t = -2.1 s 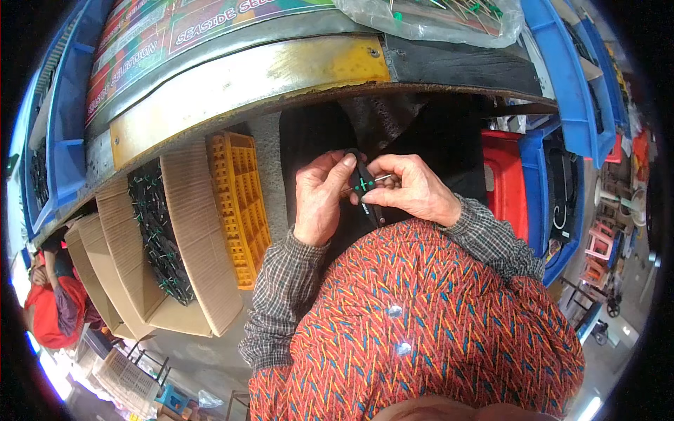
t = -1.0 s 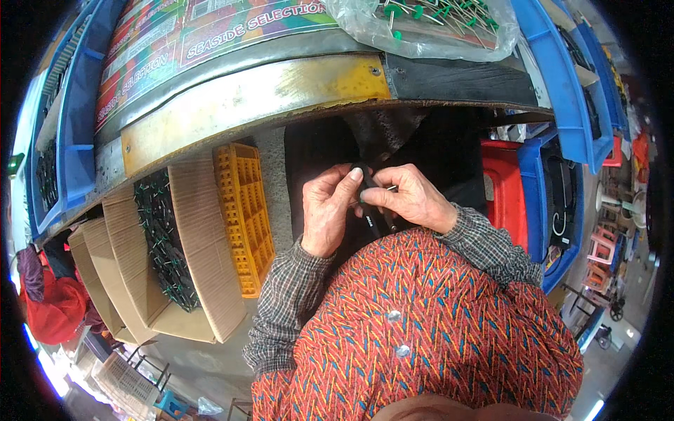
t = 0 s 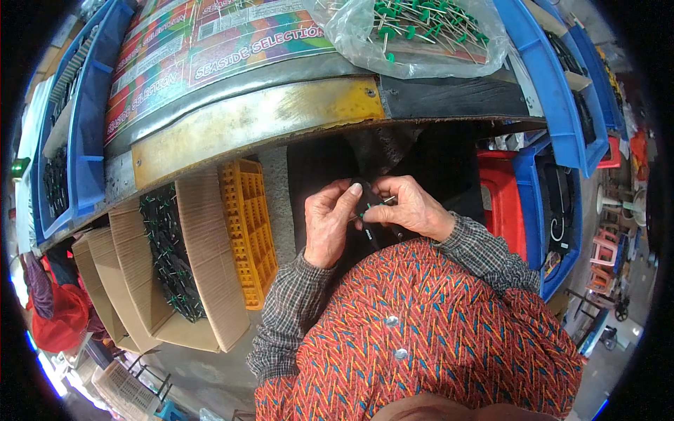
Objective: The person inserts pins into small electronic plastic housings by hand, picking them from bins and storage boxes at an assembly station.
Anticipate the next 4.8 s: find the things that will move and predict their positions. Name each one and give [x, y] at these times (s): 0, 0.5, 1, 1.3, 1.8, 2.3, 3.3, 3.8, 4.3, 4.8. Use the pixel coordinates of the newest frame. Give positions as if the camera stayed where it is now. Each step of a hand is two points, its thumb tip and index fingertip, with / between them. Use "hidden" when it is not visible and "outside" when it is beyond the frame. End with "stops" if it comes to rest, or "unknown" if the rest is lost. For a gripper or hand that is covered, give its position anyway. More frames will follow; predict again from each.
metal pin with green gear: [373, 207] [376, 205] [378, 205] [376, 205] [375, 207] [374, 207] [379, 198] [376, 202] [393, 201] [400, 203]
black plastic housing piece: [364, 218] [366, 222] [366, 222] [365, 222] [365, 223] [368, 218] [364, 191] [371, 194] [375, 196] [380, 198]
black plastic housing piece: [375, 199] [373, 192] [377, 194] [375, 194] [380, 197] [379, 186] [387, 191] [398, 186] [406, 193] [415, 193]
left hand: [356, 188]/[365, 188] [358, 188]/[365, 188] [359, 187]/[366, 187] [360, 188]/[367, 189] [361, 189]/[366, 190] [361, 190]/[365, 186] [362, 204]/[363, 198] [371, 206]/[369, 198] [376, 212]/[372, 204] [382, 214]/[378, 206]
right hand: [363, 212]/[370, 219] [367, 213]/[374, 216] [367, 209]/[376, 215] [366, 206]/[375, 216] [368, 206]/[375, 210] [369, 196]/[374, 209] [372, 201]/[374, 196] [379, 201]/[383, 193] [386, 212]/[390, 200] [395, 210]/[398, 207]

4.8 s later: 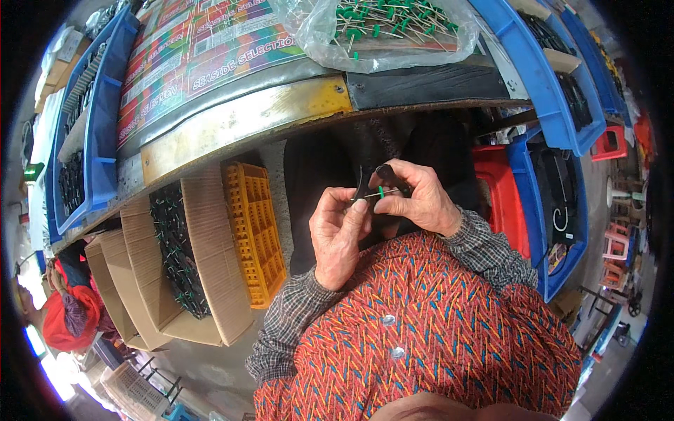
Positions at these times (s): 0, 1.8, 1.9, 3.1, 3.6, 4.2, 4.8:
black plastic housing piece: [361, 187] [375, 198] [375, 197] [368, 192] stops
right hand: [374, 197]/[380, 196] [388, 197]/[384, 195] [388, 197]/[384, 195] [390, 192]/[382, 187] [389, 194]/[382, 189] [386, 189]/[381, 188] [385, 188]/[381, 188]

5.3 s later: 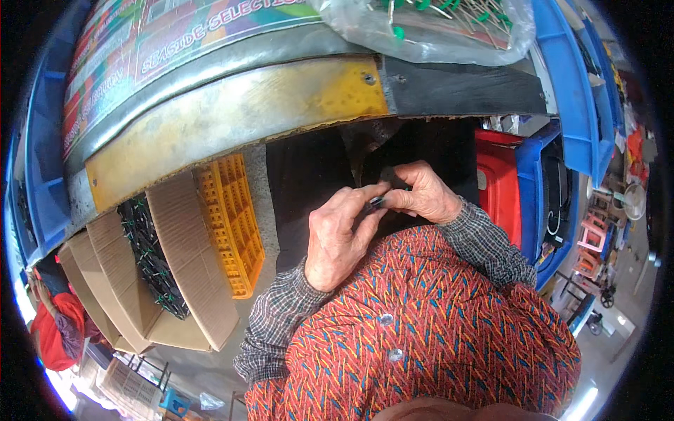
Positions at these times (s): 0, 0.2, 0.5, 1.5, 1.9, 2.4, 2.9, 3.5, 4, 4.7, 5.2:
metal pin with green gear: [380, 195] [379, 198] [375, 204] [389, 227] [396, 225] [393, 207] [390, 201] [388, 197] stops
black plastic housing piece: [368, 208] [364, 208] [346, 207] [346, 232] [354, 224] [353, 204] [350, 196] stops
black plastic housing piece: [396, 181] [396, 185] [389, 187] [425, 210] [439, 216] [428, 196] [422, 193] [419, 192] [416, 192] [412, 197] [408, 192]
left hand: [379, 213]/[380, 191] [379, 213]/[382, 197] [370, 212]/[371, 199] [376, 238]/[378, 223] [381, 233]/[385, 219] [378, 211]/[385, 200] [372, 202]/[380, 195] [374, 197]/[379, 194] [374, 198]/[377, 193] stops
right hand: [383, 199]/[379, 200] [383, 202]/[376, 201] [396, 189]/[387, 189] [419, 223]/[418, 209] [418, 222]/[425, 205] [409, 203]/[415, 186] [404, 200]/[411, 180] [404, 197]/[409, 181] [404, 195]/[406, 182] [414, 192]/[404, 184] [406, 191]/[401, 184]

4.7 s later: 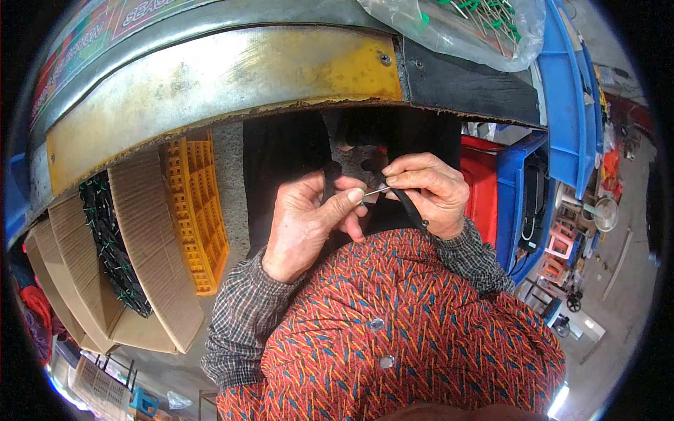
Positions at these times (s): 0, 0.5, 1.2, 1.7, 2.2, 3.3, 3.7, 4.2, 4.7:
metal pin with green gear: [372, 193] [371, 191] [376, 202] [368, 212] [368, 220] [355, 190] [355, 187] [353, 184] [345, 187]
black plastic housing piece: [331, 183] [330, 186] [356, 229] [365, 250] [366, 262] [335, 216] [346, 218] [352, 215] [341, 214]
black plastic housing piece: [400, 195] [396, 189] [380, 177] [377, 199] [380, 213] [366, 157] [365, 151] [359, 143] [347, 147]
left hand: [357, 193]/[360, 188] [358, 197]/[360, 190] [353, 223]/[365, 209] [352, 243]/[371, 223] [351, 247]/[368, 229] [339, 192]/[343, 155] [335, 187]/[329, 137] [334, 196]/[324, 120] [332, 178]/[324, 122]
right hand: [401, 189]/[393, 180] [393, 188]/[389, 180] [384, 200]/[383, 203] [381, 200]/[379, 210] [380, 202]/[360, 202] [378, 178]/[380, 195] [346, 236]/[384, 130] [346, 221]/[376, 136] [342, 216]/[367, 138]

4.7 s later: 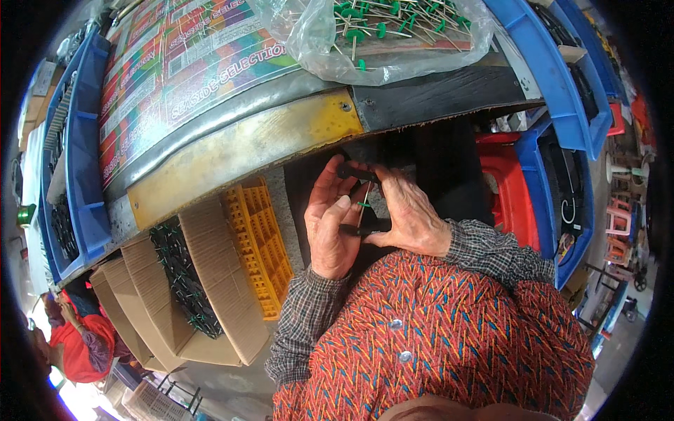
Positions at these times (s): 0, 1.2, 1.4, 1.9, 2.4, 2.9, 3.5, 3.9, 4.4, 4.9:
metal pin with green gear: [363, 205] [361, 209] [360, 211] [360, 212] [360, 212] [359, 214] [358, 214] [357, 215] [355, 217] [357, 222]
black plastic housing piece: [364, 227] [356, 235] [355, 237] [355, 238] [356, 238] [354, 239] [355, 239] [354, 240] [352, 235] [349, 231]
black plastic housing piece: [359, 174] [356, 179] [355, 183] [355, 186] [355, 186] [353, 188] [354, 186] [352, 189] [350, 199] [364, 214]
left hand: [347, 200]/[337, 158] [323, 191]/[340, 169] [318, 192]/[342, 172] [317, 192]/[343, 176] [315, 192]/[344, 178] [313, 191]/[343, 180] [315, 192]/[341, 179] [312, 193]/[341, 181] [304, 193]/[334, 191] [304, 189]/[337, 203]
right hand: [371, 231]/[374, 163] [369, 234]/[366, 169] [368, 236]/[367, 176] [368, 239]/[366, 180] [367, 242]/[366, 182] [366, 241]/[365, 187] [364, 244]/[365, 188] [364, 247]/[366, 192] [364, 239]/[370, 206] [363, 246]/[376, 219]

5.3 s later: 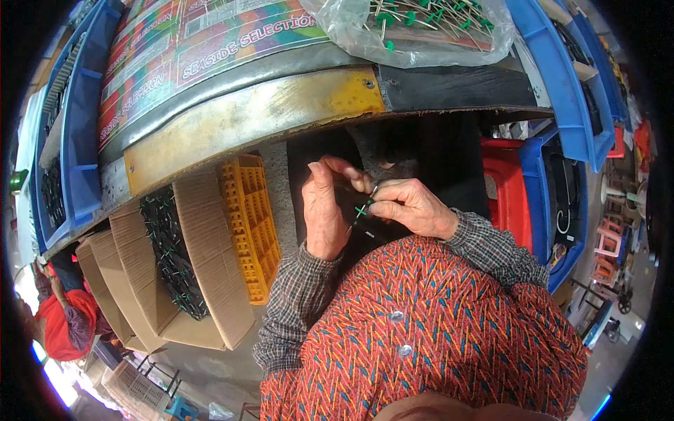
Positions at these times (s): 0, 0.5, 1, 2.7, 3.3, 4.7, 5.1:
metal pin with green gear: [362, 210] [371, 193] [370, 203] [372, 207] [372, 207] [371, 206] [379, 202]
black plastic housing piece: [353, 214] [358, 197] [363, 213] [361, 219] [364, 218] [367, 218] [369, 218]
black plastic housing piece: [363, 199] [371, 184] [372, 193] stops
left hand: [303, 165]/[347, 177] [350, 198]/[344, 181] [355, 202]/[349, 180] [356, 186]/[362, 185] stops
right hand: [373, 210]/[374, 213] [383, 199]/[378, 205] [382, 209]/[378, 214] [372, 214]/[372, 208] [369, 215]/[372, 208] [373, 214]/[377, 209] [379, 212]/[384, 209]

